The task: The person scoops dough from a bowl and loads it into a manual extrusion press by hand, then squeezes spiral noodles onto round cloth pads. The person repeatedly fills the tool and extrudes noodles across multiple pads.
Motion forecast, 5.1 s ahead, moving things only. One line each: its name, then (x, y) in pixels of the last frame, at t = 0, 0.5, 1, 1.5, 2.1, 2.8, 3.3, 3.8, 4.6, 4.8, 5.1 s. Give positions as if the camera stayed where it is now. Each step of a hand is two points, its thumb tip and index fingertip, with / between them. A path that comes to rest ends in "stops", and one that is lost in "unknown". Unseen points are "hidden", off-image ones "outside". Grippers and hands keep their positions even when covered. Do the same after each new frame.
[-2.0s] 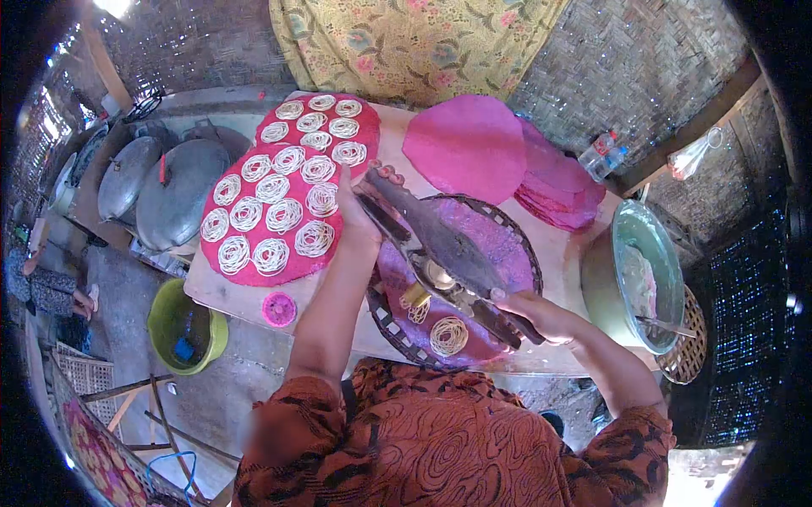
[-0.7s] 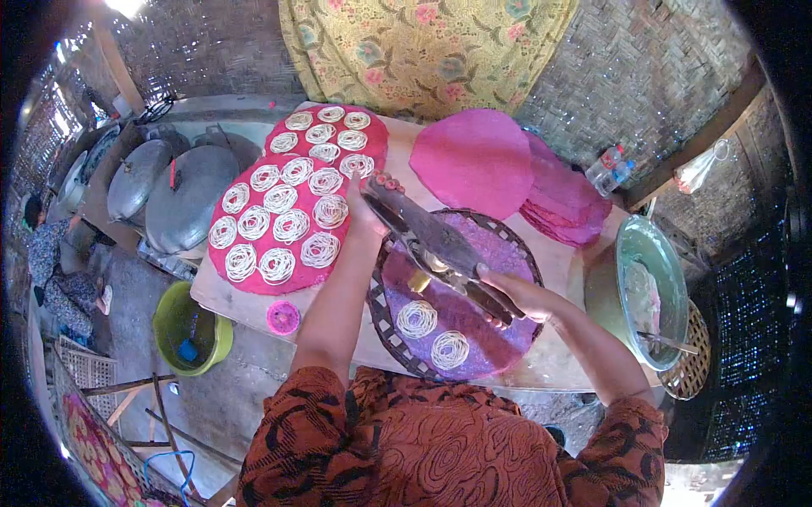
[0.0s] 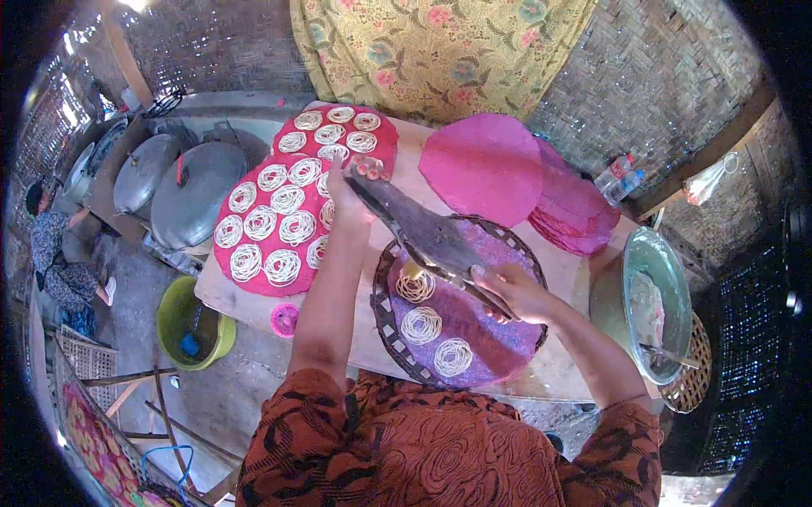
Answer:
wooden press half with brass barrel: (421, 260) (412, 262) (439, 228) (441, 218) (443, 218) (486, 213) (481, 218) (499, 215) (496, 212) (504, 206) (511, 206)
wooden press half with white plunger: (434, 238) (419, 243) (447, 206) (449, 198) (449, 204) (495, 197) (491, 202) (508, 200) (507, 200) (515, 191) (525, 191)
left hand: (338, 155)/(355, 164) (339, 166)/(350, 177) (361, 141)/(371, 153) (360, 130)/(371, 143) (371, 128)/(381, 147) (409, 133)/(418, 145) (411, 136)/(418, 146) (445, 130)/(450, 140) (484, 197)/(484, 215) (483, 201)/(484, 219) (477, 234)/(472, 219)
right hand: (479, 270)/(484, 303) (458, 272)/(456, 290) (484, 220)/(490, 253) (487, 214)/(494, 246) (484, 228)/(487, 240) (530, 198)/(535, 239) (526, 210)/(532, 245) (540, 216)/(542, 242) (540, 217)/(541, 237) (548, 211)/(546, 232) (557, 215)/(553, 237)

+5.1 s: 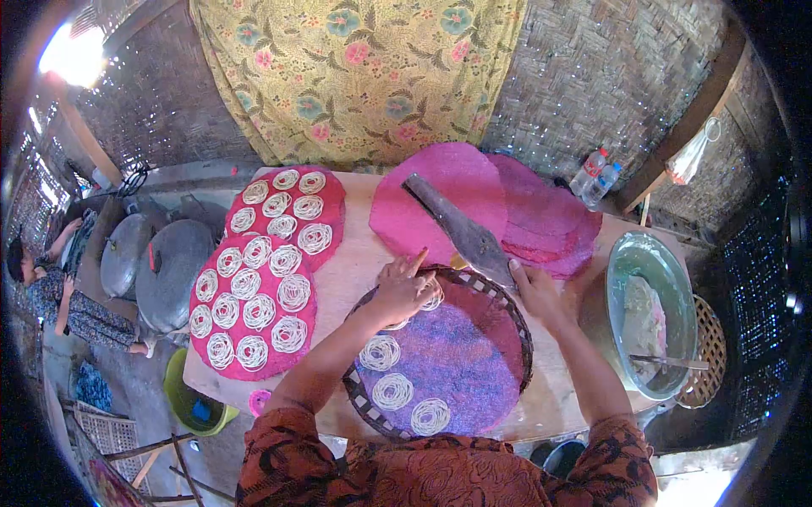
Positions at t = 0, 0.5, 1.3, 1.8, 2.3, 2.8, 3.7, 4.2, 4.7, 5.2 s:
wooden press half with brass barrel: (462, 261) (437, 348) (586, 455) (683, 326) (693, 264) (675, 275) (755, 305) (749, 320) (749, 292) (740, 291)
wooden press half with white plunger: (475, 241) (440, 324) outside (756, 340) (690, 299) (683, 297) (716, 300) (740, 302) (722, 317) (709, 321)
dough spatula: (671, 361) (671, 361) (671, 361) (671, 361) (667, 358) (667, 360) (758, 358) (754, 345) (769, 346) (756, 337)
left hand: (434, 293)/(429, 275) (440, 375)/(431, 327) (532, 492)/(555, 469) (694, 336)/(698, 308) (694, 278)/(705, 264) (673, 282)/(675, 263) (751, 320)/(761, 300) (751, 318)/(758, 303) (748, 307)/(753, 287) (737, 303)/(745, 285)
right hand: (514, 263)/(516, 284) (503, 366)/(508, 361) outside unknown

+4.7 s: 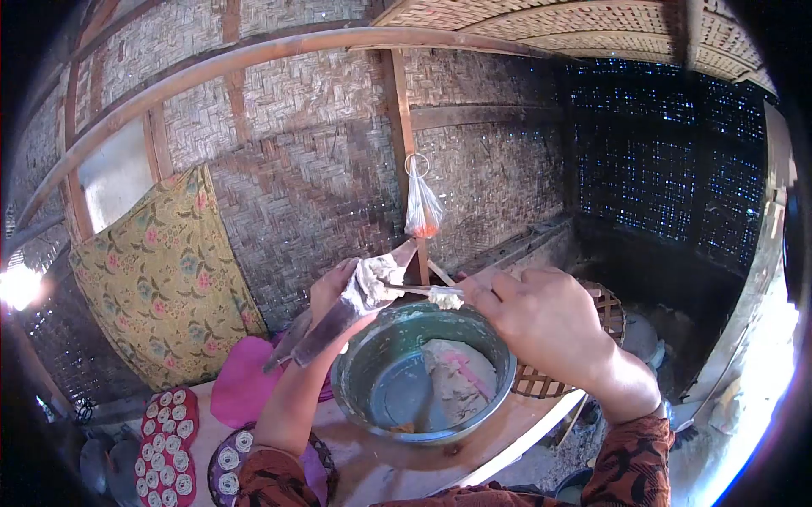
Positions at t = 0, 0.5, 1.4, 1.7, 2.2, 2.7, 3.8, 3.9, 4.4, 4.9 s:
wooden press half with brass barrel: (368, 286) (364, 296) (357, 295) (348, 285) (202, 326) (280, 464) (217, 489) (229, 480) (254, 475) (236, 474)
wooden press half with white plunger: (287, 346) (285, 358) (282, 355) (275, 350) (311, 395) (318, 416) (214, 461) (232, 457) (257, 457) (237, 457)
dough spatula: (429, 293) (429, 302) (400, 287) (391, 323) (487, 380) stops
left hand: (393, 294)/(378, 275) (384, 305)/(366, 286) (355, 287)/(346, 273) (346, 282)/(334, 268) (215, 328)/(220, 329) (292, 457)/(283, 444) (147, 406)/(177, 397) (172, 399)/(195, 396) (212, 426)/(219, 421) (198, 421)/(207, 418)
right hand: (498, 309)/(483, 285) (498, 322)/(487, 304) (442, 331)/(430, 307) (438, 351)/(425, 336) (377, 380)/(351, 397) (310, 430)/(312, 393) (275, 481)/outside (276, 477)/outside (273, 472)/(296, 490) (252, 475)/(279, 500)

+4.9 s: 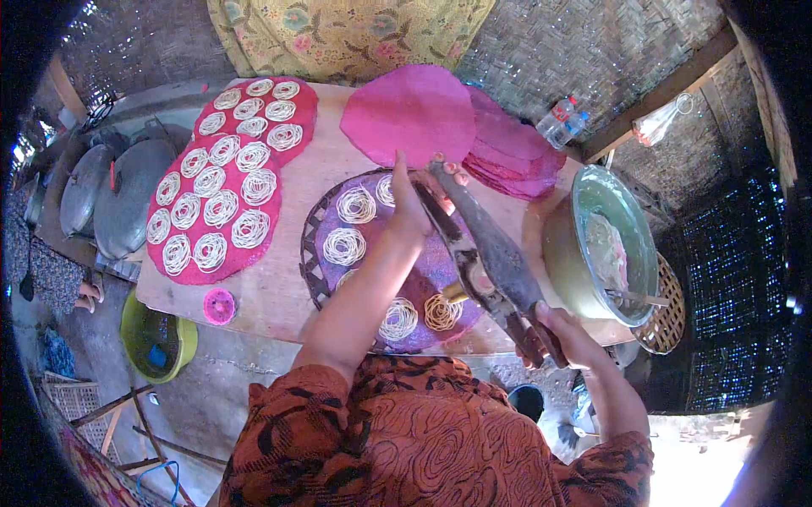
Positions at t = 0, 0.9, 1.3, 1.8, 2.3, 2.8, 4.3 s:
wooden press half with brass barrel: (472, 279) (440, 262) (442, 252) (436, 257) (414, 220) (405, 207) (441, 201)
wooden press half with white plunger: (500, 256) (457, 236) (465, 227) (453, 234) (432, 201) (422, 185) (457, 183)
left hand: (395, 152)/(437, 160) (361, 149)/(387, 161) (349, 139)/(374, 147) (350, 154)/(373, 165) (328, 116)/(348, 130) (304, 119)/(324, 128) (364, 103)/(380, 119)
right hand: (546, 305)/(522, 336) (501, 265)/(486, 304) (512, 255)/(502, 298) (497, 265)/(495, 299) (474, 223)/(465, 262) (467, 200)/(477, 239) (503, 200)/(493, 240)

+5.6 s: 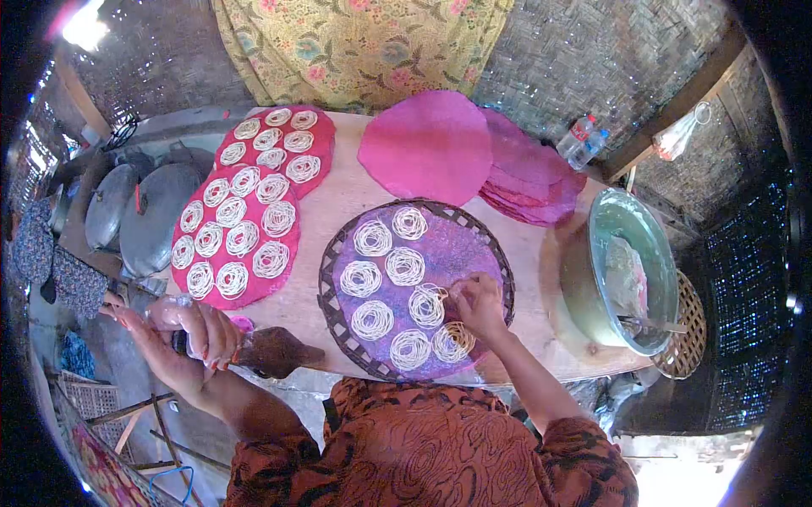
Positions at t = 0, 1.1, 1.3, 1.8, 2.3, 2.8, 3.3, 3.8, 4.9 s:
wooden press half with brass barrel: (247, 357) (262, 349) (264, 351) (260, 358) (266, 362) (419, 366) (487, 228) (494, 234) (477, 369)
wooden press half with white plunger: (273, 349) (284, 341) (286, 341) (283, 346) (289, 350) (443, 347) (501, 210) (506, 221) (532, 396)
dark woven bamboo tray: (416, 290) (416, 290) (416, 290) (417, 290) (444, 291) (418, 285) stops
round purple cloth pad: (419, 293) (419, 293) (419, 293) (419, 293) (446, 293) (422, 286) stops
left hand: (113, 309)/(186, 357) (144, 297)/(211, 329) (156, 296)/(219, 318) (153, 300)/(211, 314) (173, 311)/(223, 319) (269, 160)/(344, 244) (417, 123)/(444, 143) (430, 142)/(452, 161) (492, 384)/(505, 368)
right hand: (457, 298)/(459, 288) (457, 322)/(451, 313) (464, 321)/(454, 309) (514, 280)/(519, 274) (524, 340)/(527, 340) (509, 365)/(483, 352) (537, 225)/(526, 262) (536, 234)/(530, 274) (531, 404)/(511, 343)

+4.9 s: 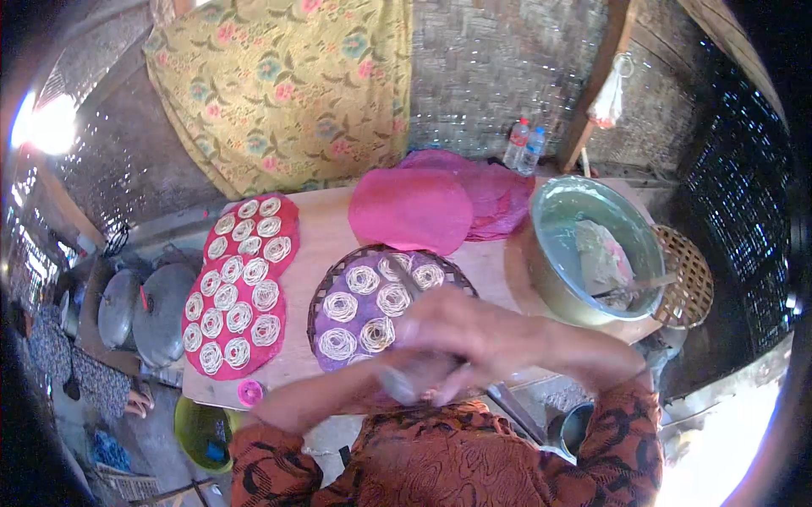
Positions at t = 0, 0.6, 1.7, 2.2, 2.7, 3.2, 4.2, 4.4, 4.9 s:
wooden press half with brass barrel: (412, 368) (475, 227) (608, 186) (610, 197) (687, 171) (683, 192) (664, 158) (662, 157) (679, 116)
wooden press half with white plunger: (438, 374) (683, 234) (618, 214) (628, 201) (639, 184) (653, 162) (630, 188) (626, 183) (684, 227)
dough spatula: (644, 285) (644, 285) (625, 262) (630, 287) (710, 253) (728, 205) (711, 192) (703, 204) (705, 269)
left hand: (452, 385)/(461, 368) (511, 253)/(508, 232) (622, 198)/(609, 177) (620, 207)/(611, 186) (684, 178)/(691, 152) (683, 192)/(683, 176) (671, 161)/(665, 149) (667, 164)/(663, 147) (682, 130)/(676, 130)
right hand: (437, 380)/(405, 333) (740, 207)/(742, 197) (635, 272)/(623, 264) (643, 292)/(630, 291) (730, 258)/(719, 248) (727, 223)/(725, 206) (700, 237)/(701, 216) (694, 240)/(696, 218) (682, 250)/(653, 242)

